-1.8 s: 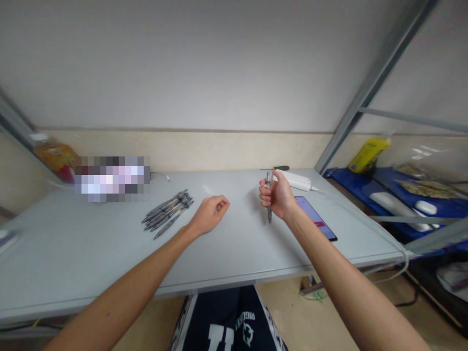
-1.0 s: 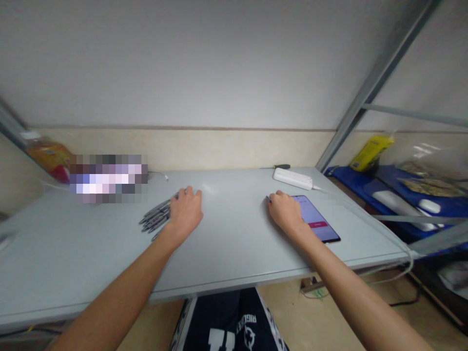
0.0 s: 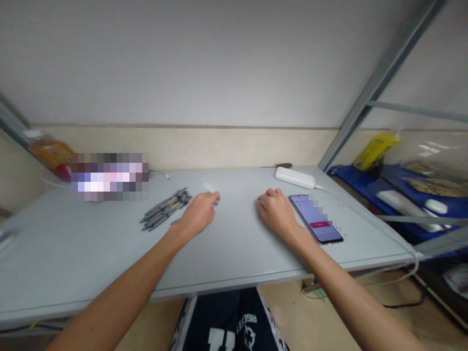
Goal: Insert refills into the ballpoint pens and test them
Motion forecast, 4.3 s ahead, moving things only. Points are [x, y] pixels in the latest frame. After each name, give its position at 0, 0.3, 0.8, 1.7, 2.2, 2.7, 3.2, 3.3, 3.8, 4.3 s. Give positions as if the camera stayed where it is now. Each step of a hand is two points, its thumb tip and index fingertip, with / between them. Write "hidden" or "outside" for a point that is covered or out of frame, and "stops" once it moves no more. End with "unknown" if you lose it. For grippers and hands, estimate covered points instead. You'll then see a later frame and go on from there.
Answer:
grey retractable ballpoint pen: [195, 214] [217, 215] [233, 203] [231, 214] [239, 209] [237, 205] [238, 204] [240, 205] [237, 201] [239, 198]
left hand: [210, 207]/[219, 203] [233, 212]/[237, 211] [229, 205]/[225, 206] [225, 215]/[225, 218] [237, 211]/[236, 211] [232, 201]/[234, 203] [231, 200]/[229, 205] [232, 200]/[229, 205] [230, 197]/[226, 204] [224, 191]/[220, 202]
right hand: [261, 203]/[259, 202] [234, 216]/[233, 211] [245, 202]/[243, 212] [233, 217]/[235, 222] [242, 212]/[246, 214] [241, 206]/[243, 208] [247, 205]/[250, 213] [247, 207]/[248, 205] [251, 200]/[252, 208] [256, 201]/[255, 198]

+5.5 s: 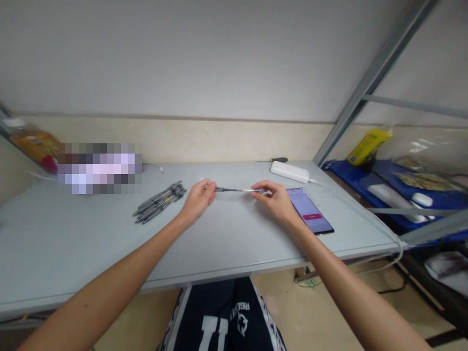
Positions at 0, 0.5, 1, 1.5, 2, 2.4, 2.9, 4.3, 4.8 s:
grey retractable ballpoint pen: [233, 190] [232, 193] [232, 192] [232, 197] [232, 197] [232, 202] [240, 210] [261, 195] [267, 187]
left hand: [218, 182]/[215, 191] [222, 188]/[220, 193] [223, 190]/[220, 193] [224, 193]/[221, 195] [226, 193]/[221, 197] [228, 198]/[225, 201] [232, 214]/[232, 219] [235, 205]/[236, 202] [224, 198]/[225, 201]
right hand: [252, 193]/[252, 189] [243, 193]/[242, 195] [246, 193]/[244, 196] [247, 192]/[248, 207] [246, 192]/[246, 206] [236, 203]/[242, 205] [236, 215]/[251, 226] [276, 163]/[270, 175] [271, 155]/[276, 171]

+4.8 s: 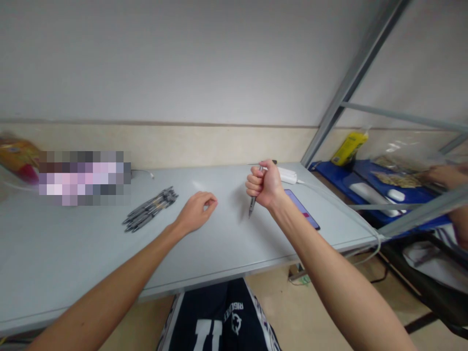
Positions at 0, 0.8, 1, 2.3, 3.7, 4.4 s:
grey retractable ballpoint pen: [255, 191] [259, 193] [260, 197] hidden [268, 208] [268, 208]
left hand: [216, 203]/[217, 206] [214, 203]/[216, 206] [214, 204]/[216, 206] [183, 200]/[184, 196] [176, 202]/[182, 201] [188, 205]/[195, 203]
right hand: [259, 160]/[264, 175] [265, 157]/[266, 179] [260, 167]/[266, 180] [257, 199]/[256, 199] [231, 212]/[232, 215] [231, 211]/[230, 214]

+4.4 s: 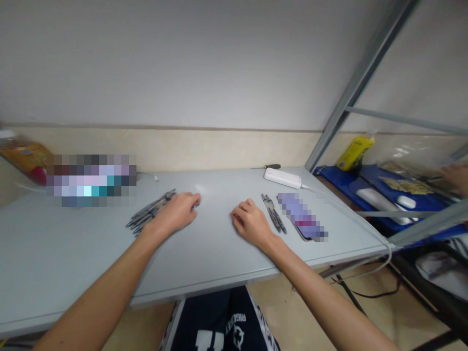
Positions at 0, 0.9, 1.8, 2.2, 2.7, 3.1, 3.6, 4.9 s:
grey retractable ballpoint pen: [178, 214] [227, 206] [221, 213] [217, 210] [220, 202] [223, 203] [225, 200] [224, 196]
left hand: [191, 208]/[198, 207] [219, 209]/[220, 209] [211, 213]/[213, 216] [209, 213]/[211, 216] [221, 206]/[220, 206] [221, 196]/[219, 209] [219, 197]/[219, 207] [215, 192]/[213, 195]
right hand: [234, 215]/[233, 218] [237, 206]/[236, 204] [224, 211]/[227, 217] [220, 203]/[224, 210] unknown

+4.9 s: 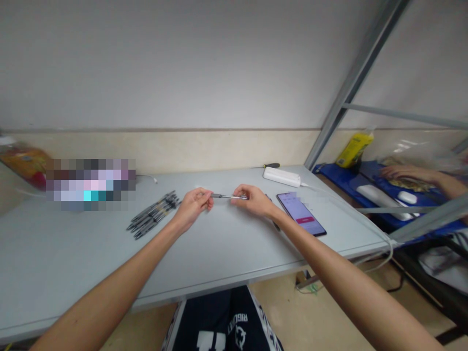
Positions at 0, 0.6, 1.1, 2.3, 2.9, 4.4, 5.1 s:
right hand: [231, 200]/[233, 199] [232, 196]/[234, 208] [235, 198]/[236, 195] [244, 192]/[243, 189] [235, 195]/[234, 192] [236, 193]/[236, 208] [236, 193]/[234, 195]

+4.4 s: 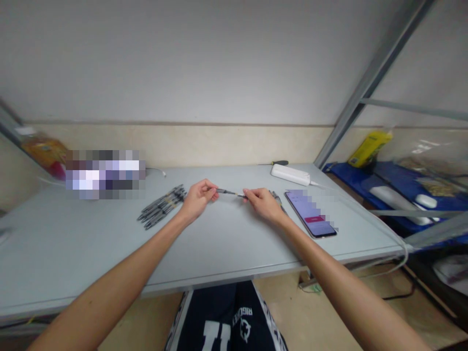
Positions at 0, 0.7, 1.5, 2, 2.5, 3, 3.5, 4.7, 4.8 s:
grey retractable ballpoint pen: [229, 192] [229, 191] [230, 193] [230, 195] [231, 195] [235, 195] [233, 198] [240, 193] [241, 191]
left hand: [221, 189]/[217, 191] [220, 188]/[216, 190] [220, 189]/[217, 191] [220, 189]/[215, 192] [221, 191]/[218, 193] [224, 196]/[225, 198] [223, 197]/[222, 201] [231, 199]/[229, 206] [230, 199]/[229, 206]
right hand: [244, 189]/[243, 204] [244, 189]/[242, 191] [245, 189]/[246, 206] [242, 198]/[240, 198] [244, 197]/[246, 206] [248, 194]/[253, 205] [247, 196]/[248, 209] [247, 186]/[247, 190] [247, 184]/[247, 190]

